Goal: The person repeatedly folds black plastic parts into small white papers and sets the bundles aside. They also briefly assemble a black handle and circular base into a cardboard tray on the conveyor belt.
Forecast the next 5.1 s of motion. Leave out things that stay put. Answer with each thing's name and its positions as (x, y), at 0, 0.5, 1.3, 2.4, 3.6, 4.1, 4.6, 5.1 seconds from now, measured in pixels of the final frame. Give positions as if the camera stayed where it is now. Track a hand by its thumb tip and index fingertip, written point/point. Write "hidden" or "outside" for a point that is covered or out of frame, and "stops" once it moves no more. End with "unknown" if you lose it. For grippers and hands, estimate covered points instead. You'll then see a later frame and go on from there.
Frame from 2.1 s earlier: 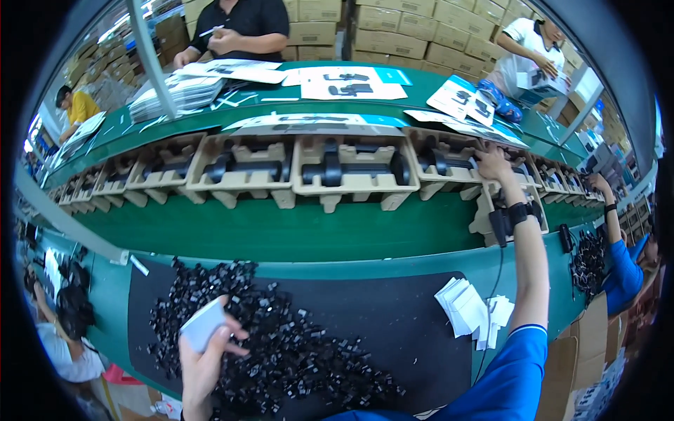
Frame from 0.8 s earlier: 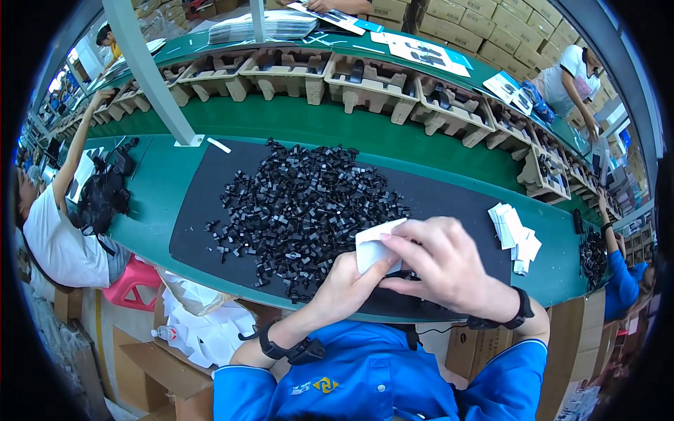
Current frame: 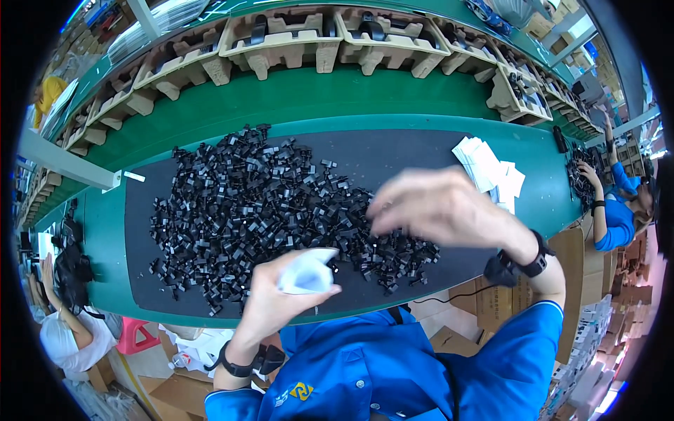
small stack of white paper sleeves: (306, 273) (270, 253) (308, 271) (283, 235) (206, 218) (206, 218) (209, 224) (232, 215)
white paper sleeve: (309, 275) (272, 255) (323, 265) (343, 253) (433, 51) (442, 48) hidden hidden
left hand: (339, 295)/(333, 261) (314, 267)/(300, 225) (336, 288)/(323, 211) (317, 248)/(275, 184) (236, 211)/(238, 199) (220, 208)/(222, 202) (216, 214)/(221, 207) (239, 208)/(255, 189)
right hand: (404, 232)/(385, 223) (384, 190)/(387, 175) (369, 279)/(334, 264) (379, 244)/(351, 229) (456, 68)/(461, 71) (445, 50)/(453, 50) (449, 52)/(456, 52) (270, 244)/(221, 180)

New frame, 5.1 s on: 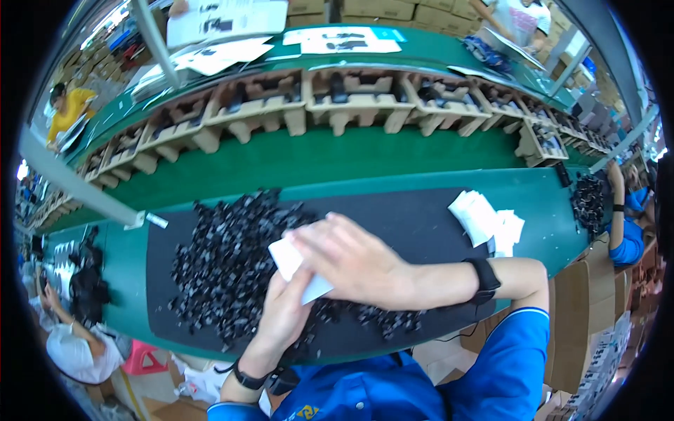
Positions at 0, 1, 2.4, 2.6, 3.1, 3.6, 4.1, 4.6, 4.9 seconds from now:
small stack of white paper sleeves: (296, 267) (330, 334) (302, 305) (306, 308) (281, 293) (285, 275) (302, 299) (242, 283) (219, 281)
white paper sleeve: hidden (333, 332) (316, 301) (324, 303) (322, 286) (325, 289) (335, 300) (430, 91) (424, 96)
left hand: (302, 262)/(313, 244) (347, 334)/(352, 311) (332, 312)/(326, 273) (338, 312)/(321, 258) (317, 300)/(287, 249) (303, 284)/(307, 257) (332, 297)/(326, 275) (250, 270)/(249, 264) (235, 271)/(237, 267)
right hand: (329, 294)/(293, 238) (362, 345)/(347, 340) (350, 320)/(332, 304) (347, 314)/(340, 304) (336, 292)/(314, 268) (357, 275)/(327, 273) (345, 300)/(347, 287) (430, 89)/(440, 93) (425, 95)/(435, 96)

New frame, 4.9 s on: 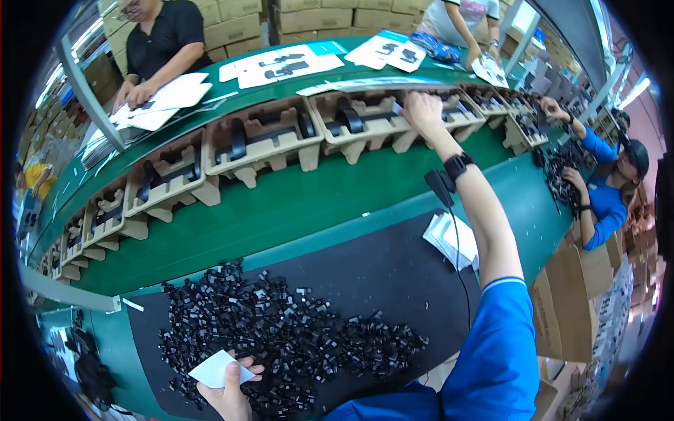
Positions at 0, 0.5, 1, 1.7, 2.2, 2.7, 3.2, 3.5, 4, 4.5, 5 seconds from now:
small stack of white paper sleeves: (218, 370) (202, 376) (228, 391) (272, 352) (212, 383) (133, 412) (115, 381) outside outside (168, 415) (178, 403)
large stack of white paper sleeves: (450, 239) (450, 239) (441, 240) (402, 252) (221, 391) (147, 420) (135, 376) (140, 343) (148, 342) (147, 325) (140, 343)
left hand: (232, 359)/(233, 350) (217, 368)/(216, 360) (235, 383)/(230, 367) (302, 363)/(292, 339) (248, 393)/(198, 382) (140, 416)/(130, 407) (118, 381)/(115, 378) outside (205, 358)/(204, 357) (229, 345)/(230, 344) (183, 408)/(186, 405)
right hand: (399, 107)/(410, 107) (459, 181)/(461, 152) (440, 250)/(452, 204) (408, 263)/(410, 210) (263, 380)/(208, 319) outside/(123, 380) (145, 381)/(118, 347) (154, 346)/(124, 315) (158, 336)/(124, 315) (163, 335)/(129, 307) (147, 346)/(110, 316)

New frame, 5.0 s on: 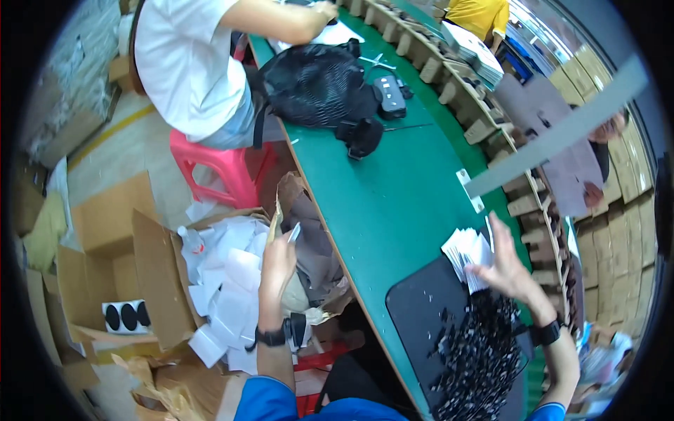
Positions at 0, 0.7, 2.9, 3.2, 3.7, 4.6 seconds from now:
small stack of white paper sleeves: (294, 232) outside outside outside outside outside
large stack of white paper sleeves: (469, 256) (496, 289) stops
left hand: (291, 242)/(293, 243) outside outside outside outside outside
right hand: (473, 272)/(497, 216) outside outside outside outside outside

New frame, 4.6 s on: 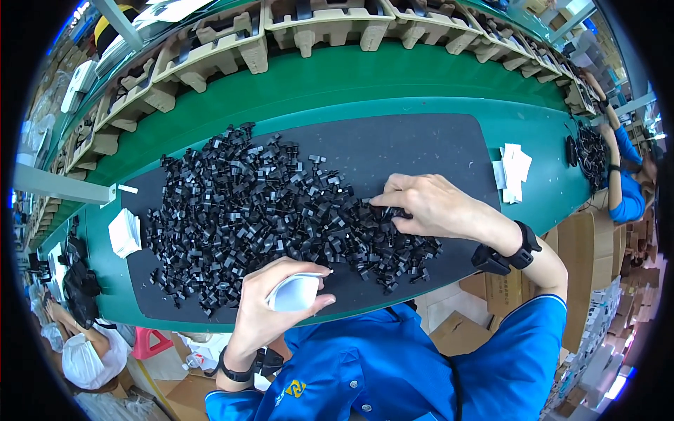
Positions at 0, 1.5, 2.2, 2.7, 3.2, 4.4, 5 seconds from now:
small stack of white paper sleeves: (296, 292) (300, 260) (290, 281) (294, 265) (293, 238) (281, 277) (272, 250)
white paper sleeve: (297, 294) (341, 263) (353, 279) (359, 265) (340, 261) (319, 275) (321, 284)
left hand: (329, 300)/(323, 269) (344, 274)/(283, 191) (328, 283)/(284, 212) (332, 263)/(303, 205) (310, 253)/(297, 201) (328, 279)/(268, 195) (292, 260)/(274, 198)
right hand: (396, 211)/(386, 201) (370, 282)/(370, 267) (363, 283)/(338, 265) (351, 270)/(341, 247) (376, 260)/(340, 259) (346, 278)/(361, 265) (357, 297)/(335, 278)

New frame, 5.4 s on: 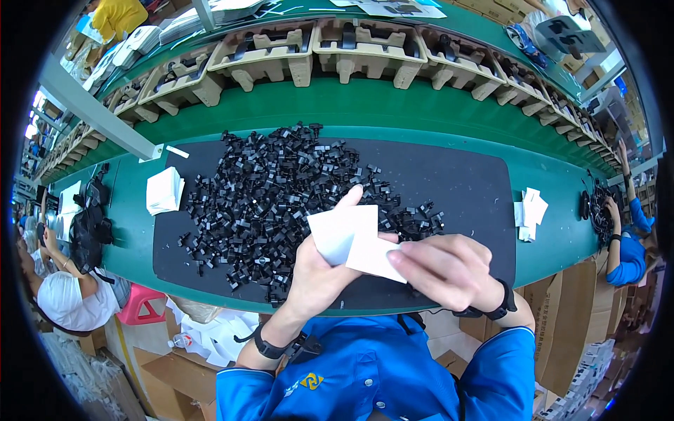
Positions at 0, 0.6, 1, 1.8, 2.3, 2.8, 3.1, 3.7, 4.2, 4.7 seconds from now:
small stack of white paper sleeves: (341, 229) (338, 229) (350, 231) (340, 225) (300, 225) (249, 177) (259, 162) (251, 174) (382, 192) (376, 221)
white paper sleeve: (377, 258) (380, 255) (372, 249) (412, 247) (505, 165) (552, 94) (544, 95) (552, 102) hidden hidden
left hand: (368, 245)/(357, 193) (366, 241)/(346, 186) (376, 241)/(344, 179) (352, 228)/(353, 190) (334, 237)/(323, 204) (273, 191)/(265, 187) (279, 181)/(270, 177) (274, 187)/(267, 183) (386, 195)/(388, 187) (383, 224)/(392, 217)
right hand: (412, 261)/(399, 249) (419, 275)/(406, 249) (391, 255)/(397, 249) (425, 258)/(435, 252) (519, 172)/(524, 177) (554, 92)/(558, 95) (546, 97)/(550, 98) (552, 96)/(558, 98) (399, 230)/(400, 157) (399, 242)/(396, 210)

